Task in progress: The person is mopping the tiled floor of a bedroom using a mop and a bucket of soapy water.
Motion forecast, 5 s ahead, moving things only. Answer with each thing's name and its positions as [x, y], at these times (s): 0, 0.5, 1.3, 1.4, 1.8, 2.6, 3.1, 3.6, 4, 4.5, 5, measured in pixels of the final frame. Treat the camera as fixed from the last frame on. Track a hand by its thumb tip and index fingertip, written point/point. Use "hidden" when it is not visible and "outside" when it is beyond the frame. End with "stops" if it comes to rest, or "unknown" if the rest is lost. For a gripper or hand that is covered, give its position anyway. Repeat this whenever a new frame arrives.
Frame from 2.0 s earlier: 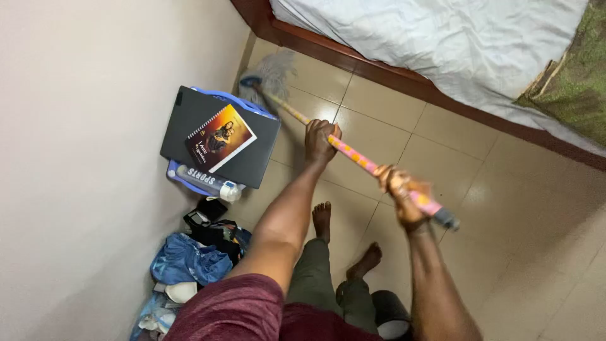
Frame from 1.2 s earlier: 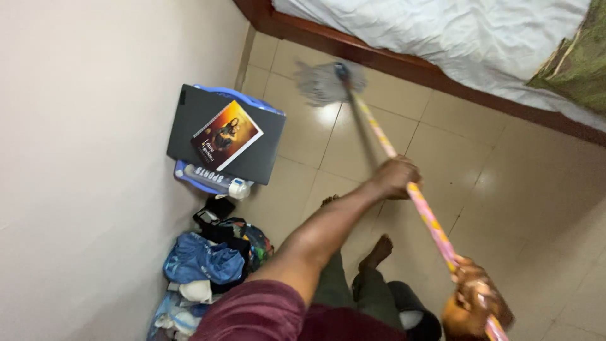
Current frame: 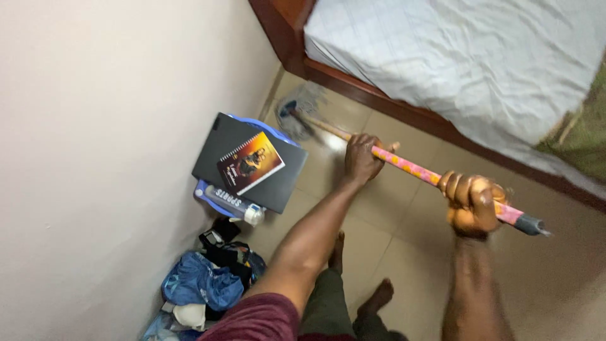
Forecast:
string mop with pink and orange handle: [348, 138] [307, 95] [380, 134] [393, 148] [373, 202] [360, 280] [419, 295] [437, 280] [363, 295] outside outside
left hand: [380, 138]/[370, 140] [342, 98]/[334, 110] [410, 160]/[408, 159] [426, 175]/[421, 175] [395, 222]/[393, 220] [371, 277]/[372, 276] [433, 291]/[430, 292] [440, 282]/[440, 277] [381, 287]/[379, 284] outside outside
right hand: [487, 185]/[473, 202] [366, 144]/[390, 153] [515, 218]/[502, 238] [533, 252]/[515, 270] [498, 323]/[487, 335] outside outside outside outside outside outside

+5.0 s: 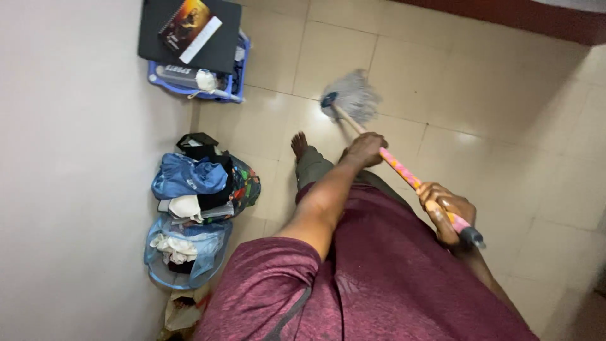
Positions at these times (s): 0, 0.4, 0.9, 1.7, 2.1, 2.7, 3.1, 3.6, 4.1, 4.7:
string mop with pink and orange handle: [363, 132] [303, 132] [278, 151] [317, 181] [368, 202] [395, 216] [405, 203] [396, 175] [398, 152] [418, 141]
left hand: [381, 154]/[384, 150] [332, 142]/[326, 128] [305, 160]/[304, 150] [335, 185]/[335, 183] [369, 201]/[375, 200] [390, 214]/[391, 215] [399, 218]/[402, 208] [404, 183]/[399, 182] [406, 160]/[406, 157] [420, 151]/[424, 144]
right hand: [430, 203]/[438, 219] [364, 184]/[380, 197] [299, 197]/[317, 207] [342, 230]/[352, 242] [389, 265]/[401, 278] [423, 282]/[427, 293] [433, 257]/[436, 268] [427, 215]/[437, 230] [435, 193]/[458, 200] [469, 187]/[490, 182]

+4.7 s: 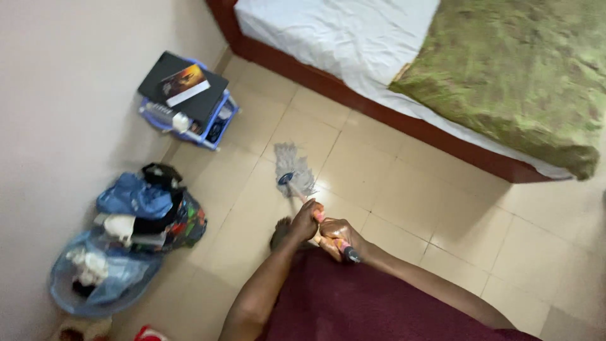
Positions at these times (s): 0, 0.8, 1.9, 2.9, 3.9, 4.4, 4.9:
string mop with pink and orange handle: [305, 200] [268, 180] [308, 227] [371, 338] outside outside outside
left hand: [318, 215]/[322, 209] [292, 191]/[292, 183] [323, 221]/[320, 215] outside outside outside outside
right hand: [320, 239]/[337, 239] [266, 191]/[285, 192] [321, 275]/[333, 259] [346, 289]/[342, 280] outside outside outside

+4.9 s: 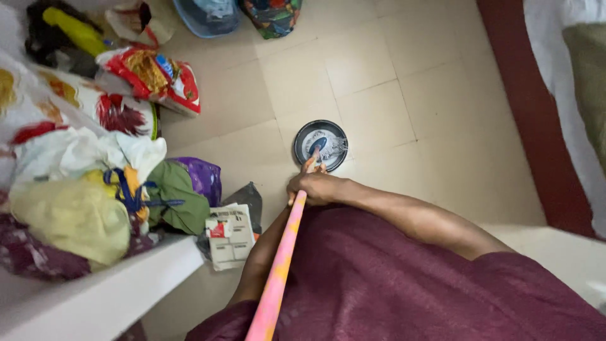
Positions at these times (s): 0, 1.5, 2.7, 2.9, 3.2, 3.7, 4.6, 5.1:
string mop with pink and orange handle: [302, 196] [314, 164] [312, 157] [313, 143] [312, 143] [323, 151] [322, 127] [326, 120]
left hand: [327, 164]/[332, 159] [312, 143]/[319, 125] [317, 112]/[323, 77] [321, 92]/[326, 60] [315, 100]/[320, 70] [325, 120]/[335, 94] [312, 74]/[315, 40] [321, 85]/[321, 54]
right hand: [299, 203]/[294, 201] [316, 186]/[307, 164] [351, 122]/[332, 89] [361, 128]/[338, 92] [348, 113]/[326, 81] [355, 118]/[343, 92] [339, 91]/[335, 68] [346, 93]/[334, 70]

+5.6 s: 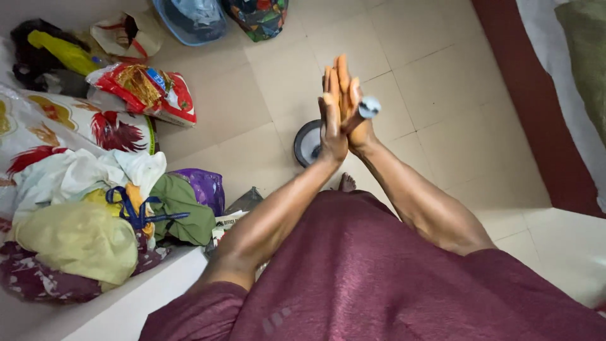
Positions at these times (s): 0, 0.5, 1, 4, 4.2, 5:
string mop with pink and orange handle: [341, 131] [343, 135] [337, 133] [363, 155] [359, 155] [366, 170]
left hand: [322, 92]/[322, 65] [331, 84]/[316, 49] [337, 83]/[314, 49] unknown
right hand: [353, 87]/[334, 69] [359, 85]/[335, 65] [365, 90]/[343, 61] [376, 137]/[363, 137] [380, 128]/[362, 136] [407, 144]/[386, 149]

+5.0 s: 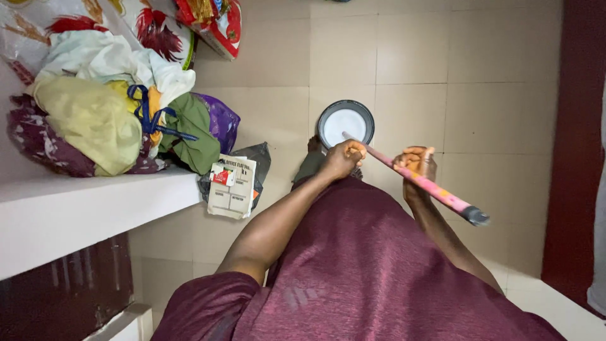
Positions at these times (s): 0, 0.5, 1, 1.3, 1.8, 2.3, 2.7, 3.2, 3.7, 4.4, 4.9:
string mop with pink and orange handle: [381, 157] [393, 166] [384, 178] [370, 191] [349, 155] [336, 175] [325, 192] hidden hidden hidden hidden
left hand: [361, 152]/[362, 151] [363, 157]/[365, 155] [352, 153]/[354, 152] [324, 140]/[327, 139] [340, 161]/[355, 153] [330, 178]/[341, 176] [306, 126]/[317, 117] [290, 82]/[297, 68] [301, 26]/[302, 15] outside outside
right hand: [431, 153]/[408, 151] [458, 184]/[431, 177] [456, 209]/[431, 198] [413, 242]/[402, 227] [379, 188]/[370, 181] [350, 185]/[346, 178] [331, 133]/[334, 131] [300, 74]/[317, 72] [307, 18]/[321, 14] outside outside

